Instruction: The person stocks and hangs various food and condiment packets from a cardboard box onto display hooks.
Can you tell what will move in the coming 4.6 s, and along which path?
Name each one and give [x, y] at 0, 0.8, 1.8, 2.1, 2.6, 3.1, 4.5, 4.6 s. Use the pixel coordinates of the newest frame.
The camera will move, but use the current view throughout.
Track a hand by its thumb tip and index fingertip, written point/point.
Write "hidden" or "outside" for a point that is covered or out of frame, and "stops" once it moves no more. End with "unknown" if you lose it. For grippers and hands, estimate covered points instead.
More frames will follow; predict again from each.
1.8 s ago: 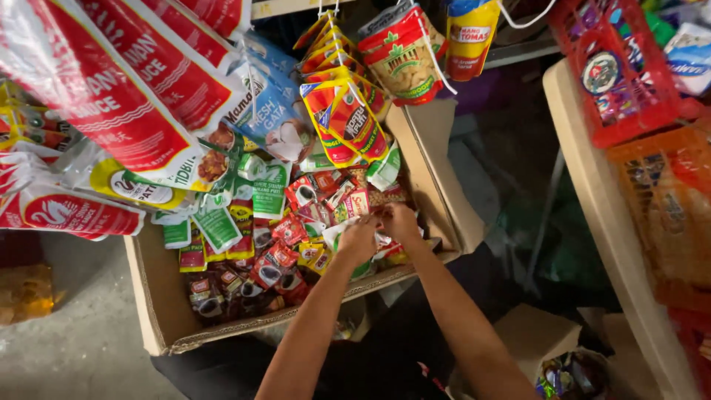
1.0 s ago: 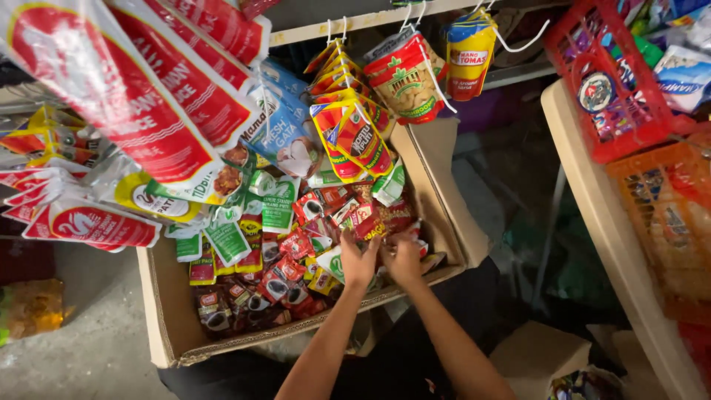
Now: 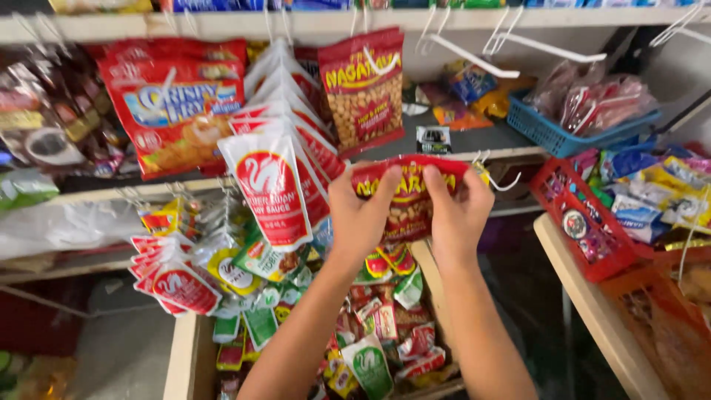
red Nagaraya cracker nuts packet: [408, 200] [379, 128] [374, 133] stops
left hand: [397, 172]/[396, 177] [353, 76]/[359, 77] [399, 207]/[395, 184] [409, 299]/[407, 289] [393, 347]/[391, 319] [393, 338]/[390, 339] [399, 280]/[399, 270] [400, 269]/[397, 267]
right hand: [432, 171]/[436, 167] [399, 70]/[399, 69] [396, 183]/[402, 182] [431, 280]/[432, 293] [408, 321]/[412, 306] [413, 326]/[408, 319] [428, 274]/[427, 268] [429, 264]/[427, 257]

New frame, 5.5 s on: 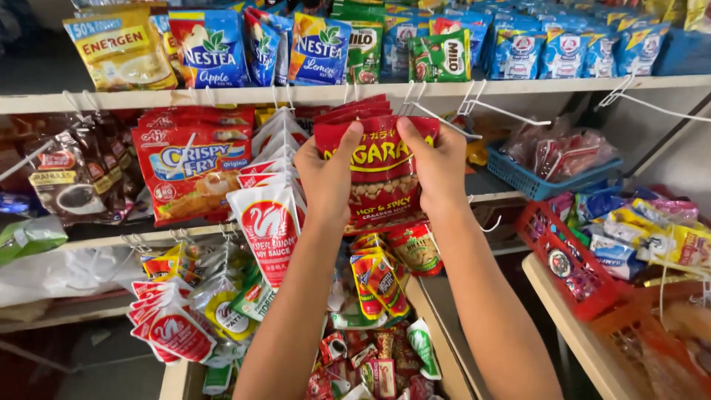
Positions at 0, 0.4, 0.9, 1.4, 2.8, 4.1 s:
red Nagaraya cracker nuts packet: [378, 172] [378, 179] [377, 178] [382, 177] [358, 161] [358, 161]
left hand: [354, 128]/[353, 126] [351, 132]/[349, 130] [355, 133]/[353, 136] [356, 133]/[355, 136] [368, 195]/[359, 182] [367, 370]/[369, 367]
right hand: [402, 122]/[400, 127] [397, 129]/[396, 135] [394, 134]/[392, 131] [404, 131]/[399, 127] [388, 172]/[405, 155] [403, 357]/[404, 354]

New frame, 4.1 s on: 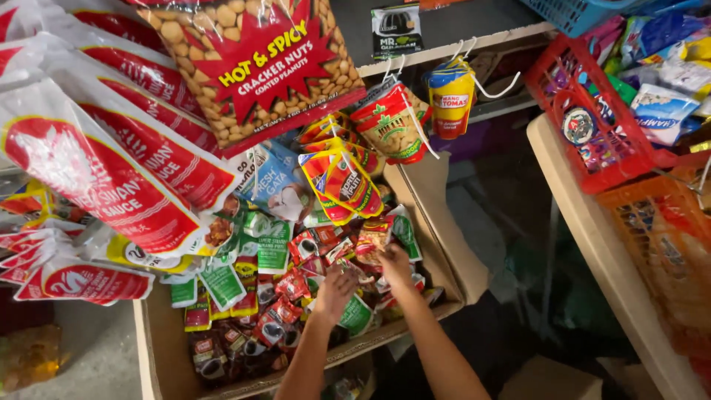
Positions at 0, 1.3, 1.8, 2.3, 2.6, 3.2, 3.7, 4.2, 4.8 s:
red Nagaraya cracker nuts packet: [373, 242] [248, 90] outside outside [211, 2] [230, 56] stops
left hand: [335, 270]/[340, 262] outside outside outside outside [219, 49]/outside [365, 293]/[367, 278] [362, 303]/[362, 284] [364, 277]/[366, 270]
right hand: [376, 251]/[378, 247] [244, 2]/outside outside outside outside [277, 1]/outside [368, 287]/[366, 273] [376, 262]/[381, 240] [376, 257]/[376, 255]

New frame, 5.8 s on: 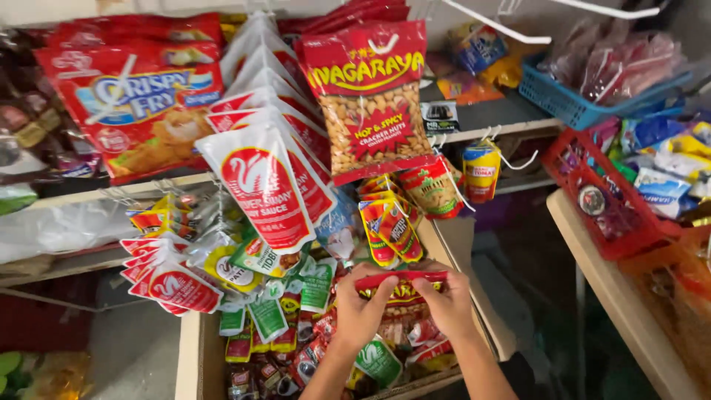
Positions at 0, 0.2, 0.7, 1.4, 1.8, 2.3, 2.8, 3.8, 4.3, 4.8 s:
red Nagaraya cracker nuts packet: [402, 294] [403, 253] [387, 119] [382, 114] [383, 115] [386, 132] stops
red Nagaraya cracker nuts packet: hidden hidden hidden hidden hidden hidden hidden hidden [392, 304] [407, 258]
left hand: [391, 280]/[387, 279] [391, 234]/[385, 231] [350, 30]/[347, 43] [339, 24]/[342, 52] [341, 31]/[335, 44] [370, 122]/[337, 96] [421, 300]/[417, 292] [394, 328]/[389, 316] [387, 293]/[386, 294] [401, 246]/[393, 243]
right hand: [414, 278]/[411, 277] [411, 244]/[418, 242] [404, 51]/[415, 49] [412, 28]/[408, 42] [409, 26]/[408, 34] [420, 109]/[424, 102] [417, 280]/[417, 275] [408, 301]/[411, 294] [408, 301]/[424, 287] [431, 240]/[434, 235]

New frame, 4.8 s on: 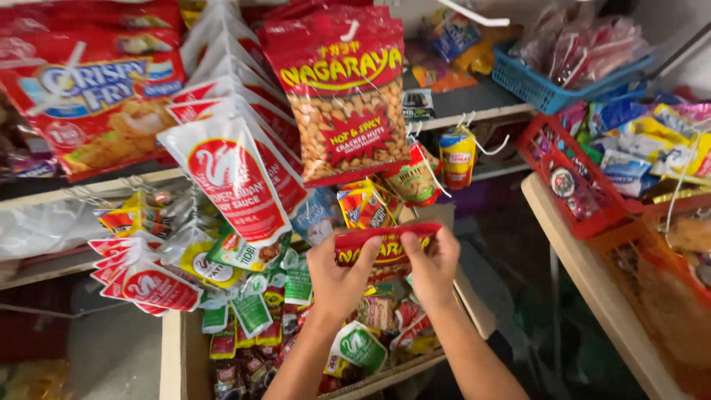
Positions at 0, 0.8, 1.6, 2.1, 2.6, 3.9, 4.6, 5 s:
red Nagaraya cracker nuts packet: [386, 253] [351, 123] [349, 132] [306, 17] stops
green Nagaraya garlic nuts packet: hidden hidden hidden hidden hidden [402, 298] [402, 183] [374, 115]
left hand: [376, 241]/[369, 239] [315, 44]/[299, 42] [314, 57]/[297, 58] [320, 150]/[279, 134] [386, 307]/[379, 299] [387, 280]/[386, 277] [379, 152]/[356, 158] [305, 30]/[297, 72]
right hand: [405, 234]/[409, 229] [377, 27]/[374, 35] [365, 38]/[373, 44] [399, 109]/[403, 112] [387, 285]/[388, 278] [421, 304]/[417, 295] [447, 142]/[453, 141] [383, 23]/[389, 27]

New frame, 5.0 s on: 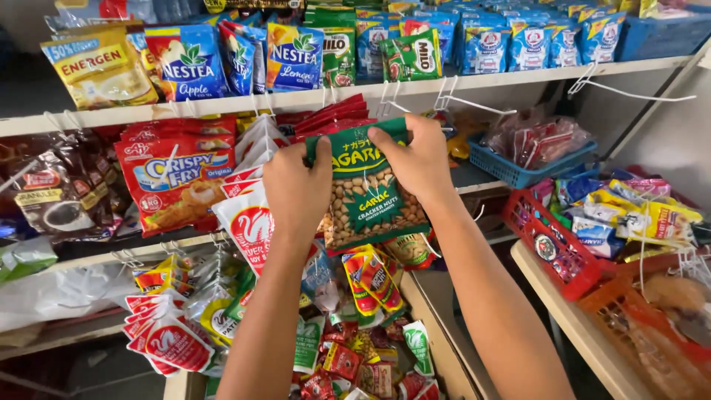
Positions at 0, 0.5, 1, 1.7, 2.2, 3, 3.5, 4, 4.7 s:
green Nagaraya garlic nuts packet: [369, 187] [363, 187] [363, 187] [368, 186] [368, 199] [392, 213] stops
left hand: [325, 137]/[318, 160] [318, 139]/[312, 160] [321, 138]/[311, 168] [326, 145]/[314, 169] [326, 158]/[309, 173] [308, 397]/[301, 387] outside outside outside
right hand: [373, 132]/[377, 133] [364, 130]/[371, 136] [369, 129]/[372, 135] [368, 135]/[374, 139] [369, 145]/[388, 147] [338, 391]/[340, 379] [332, 385]/[334, 369] outside outside

